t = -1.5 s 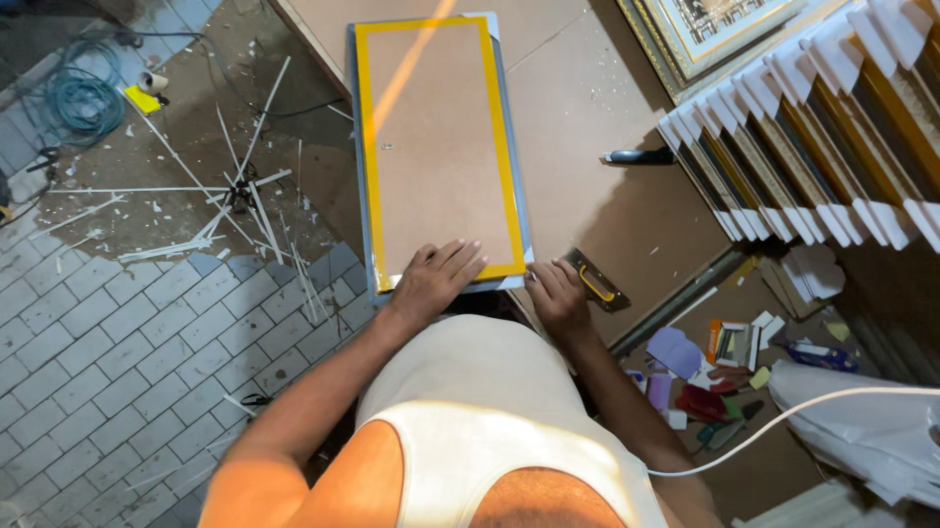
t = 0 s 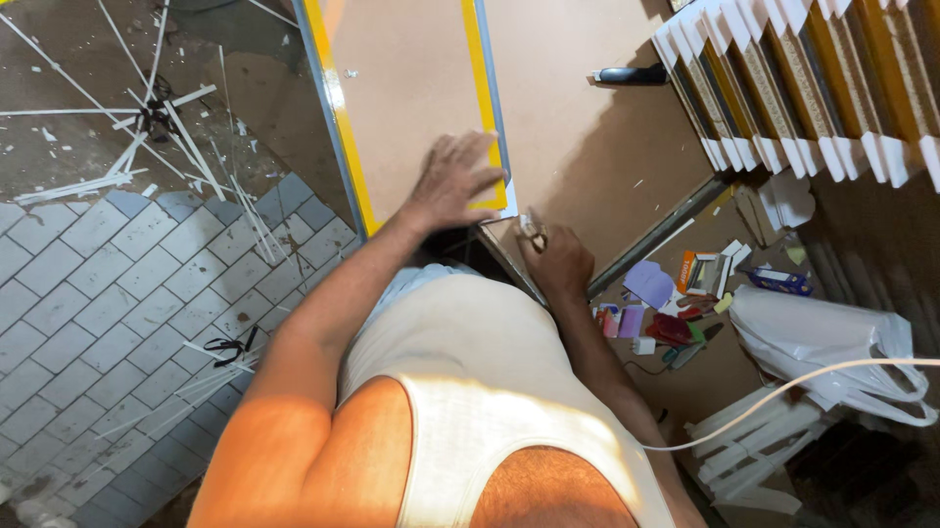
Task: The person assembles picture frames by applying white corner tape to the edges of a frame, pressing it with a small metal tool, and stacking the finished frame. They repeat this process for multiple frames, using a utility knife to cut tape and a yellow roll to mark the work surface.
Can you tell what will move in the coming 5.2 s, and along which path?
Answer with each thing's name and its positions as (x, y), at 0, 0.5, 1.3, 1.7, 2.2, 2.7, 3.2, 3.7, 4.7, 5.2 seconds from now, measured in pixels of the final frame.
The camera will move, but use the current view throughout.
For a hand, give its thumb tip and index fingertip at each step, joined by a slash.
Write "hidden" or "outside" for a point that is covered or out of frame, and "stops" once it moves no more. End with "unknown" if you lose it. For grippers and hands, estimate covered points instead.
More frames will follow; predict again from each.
picture frame with yellow-taped back: (408, 95) (410, 75) (495, 60) (496, 28) (515, 15) (511, 22) (456, 23) (389, 68) (376, 59) (371, 61)
metal staple gun: (535, 235) (599, 233) (599, 233) (599, 233) (599, 233) (599, 233) (599, 233) (599, 233) (548, 236) (528, 216)
white paper corner protector: hidden hidden (666, 289) (664, 286) (624, 176) (618, 170) (605, 200) (518, 215) (523, 190) (523, 186)
left hand: (495, 212)/(500, 170) (377, 102)/(345, 69) (548, 94)/(529, 90) (595, 205)/(610, 179) (615, 184)/(652, 142) (610, 162)/(633, 146) (582, 199)/(618, 186) (388, 144)/(424, 124) (508, 201)/(526, 181) (506, 204)/(524, 182)
right hand: (516, 233)/(545, 237) (499, 229)/(507, 192) (634, 279)/(654, 284) (654, 285)/(656, 286) (619, 206)/(631, 206) (593, 181)/(604, 193) (580, 192)/(602, 196) (528, 230)/(531, 224) (538, 248)/(556, 241) (514, 210)/(529, 215)

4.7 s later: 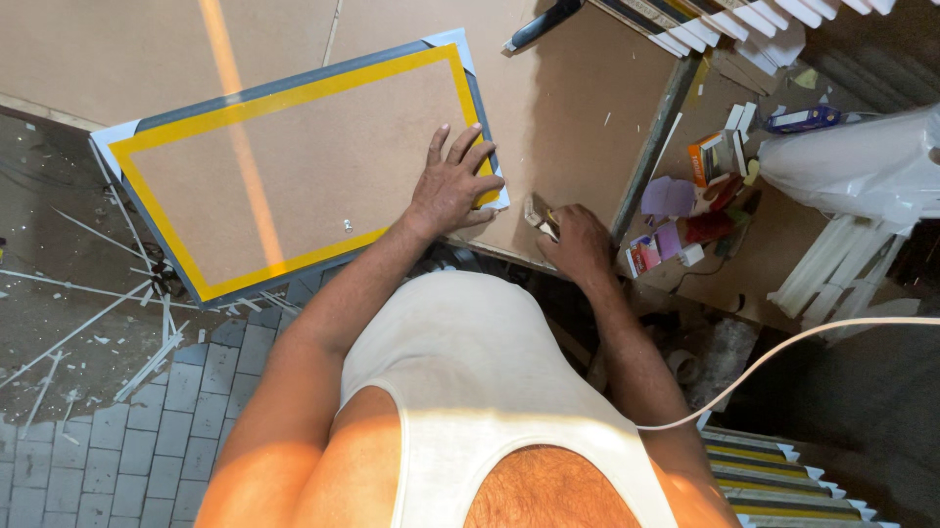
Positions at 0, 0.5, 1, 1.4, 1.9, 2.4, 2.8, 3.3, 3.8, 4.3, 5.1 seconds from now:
picture frame with yellow-taped back: (301, 169) (298, 172) (311, 169) (283, 177) (480, 305) (502, 217) (517, 215) (510, 264) (534, 324) (429, 375) (326, 179)
metal staple gun: (545, 221) (516, 221) (553, 205) (578, 204) stops
white paper corner protector: (499, 198) (497, 194) (495, 197) (492, 168) hidden hidden hidden hidden hidden hidden outside
white paper corner protector: hidden hidden hidden hidden (678, 194) (678, 194) (673, 193) (786, 107) (699, 147) (703, 287) (490, 245)
left hand: (491, 214)/(497, 188) (491, 217)/(496, 188) (355, 171)/(305, 124) (103, 239)/(46, 210) (441, 352)/(436, 377) (455, 265)/(401, 280) (493, 221)/(426, 213) (649, 169)/(660, 123) (682, 191)/(729, 131) (609, 309)/(679, 263) (434, 291)/(447, 250)
right hand: (542, 238)/(555, 221) (501, 224)/(518, 217) (512, 221)/(551, 195) (462, 218)/(468, 187) (554, 157)/(569, 130) (659, 200)/(670, 197) (659, 197)/(666, 190) (801, 153)/(827, 130) (632, 123)/(688, 99) (640, 260)/(707, 216) (503, 249)/(500, 243)

